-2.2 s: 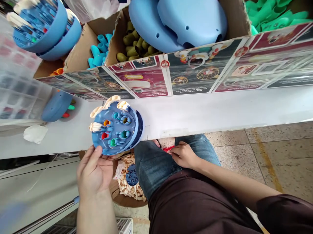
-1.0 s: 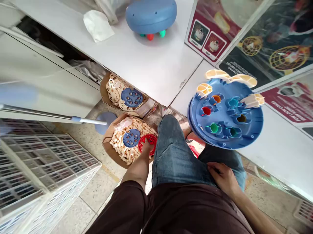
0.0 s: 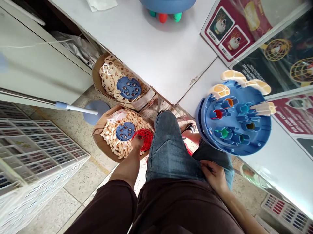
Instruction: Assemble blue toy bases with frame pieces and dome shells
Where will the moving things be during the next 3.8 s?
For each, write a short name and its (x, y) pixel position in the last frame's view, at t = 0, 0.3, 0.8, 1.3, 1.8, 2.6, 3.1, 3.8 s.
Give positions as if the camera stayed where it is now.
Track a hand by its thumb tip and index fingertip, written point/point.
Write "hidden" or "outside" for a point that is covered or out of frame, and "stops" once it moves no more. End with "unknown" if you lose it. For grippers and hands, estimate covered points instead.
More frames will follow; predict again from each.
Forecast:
green plastic frame piece: hidden hidden (205, 180) (224, 181) (219, 177) (285, 120) (262, 116) (279, 117)
red plastic frame piece: hidden hidden (206, 181) (222, 184) (220, 181) (264, 207) (290, 215) (301, 174)
red plastic frame piece: hidden hidden (211, 185) (229, 189) (227, 186) (279, 213) (312, 225) outside
left hand: (144, 136)/(141, 135) (139, 134)/(139, 134) (208, 185)/(211, 172) (226, 190)/(237, 171) (225, 182)/(220, 169) (278, 115)/(272, 112) (270, 103)/(265, 100) (296, 173)/outside
right hand: (202, 164)/(198, 163) (202, 163)/(198, 161) (222, 182)/(224, 166) (240, 177)/(225, 177) (242, 173)/(224, 176) (291, 196)/(259, 194) outside/(292, 200) outside

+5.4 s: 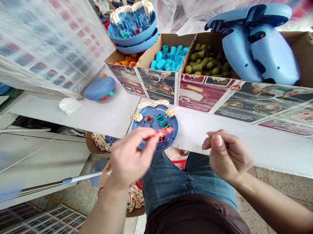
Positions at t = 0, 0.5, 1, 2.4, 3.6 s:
red plastic frame piece: (163, 133) (146, 121) (146, 120) hidden (135, 125)
left hand: (155, 138)/(159, 135) (144, 127)/(145, 124) (146, 124)/(145, 125) (230, 19)/(234, 8) unknown
right hand: (212, 140)/(205, 139) (200, 138)/(196, 140) (202, 141)/(197, 144) (237, 156)/(225, 153) unknown

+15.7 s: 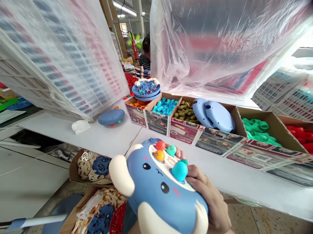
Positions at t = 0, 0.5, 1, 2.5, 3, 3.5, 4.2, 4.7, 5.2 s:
blue toy base with cream ears: (161, 182) (193, 139) (191, 120) (114, 108) (115, 107) stops
blue dome shell: hidden (192, 161) (180, 152) (115, 105) stops
blue toy base with cream ears: (146, 88) (146, 88) (146, 88) (146, 88) (145, 80) (144, 149) (149, 154) stops
right hand: (195, 206)/(185, 185) (196, 180)/(207, 155) (205, 168)/(208, 144) (180, 160)/(175, 159) (184, 160)/(176, 159) (182, 163)/(175, 164) (182, 166)/(176, 168) unknown

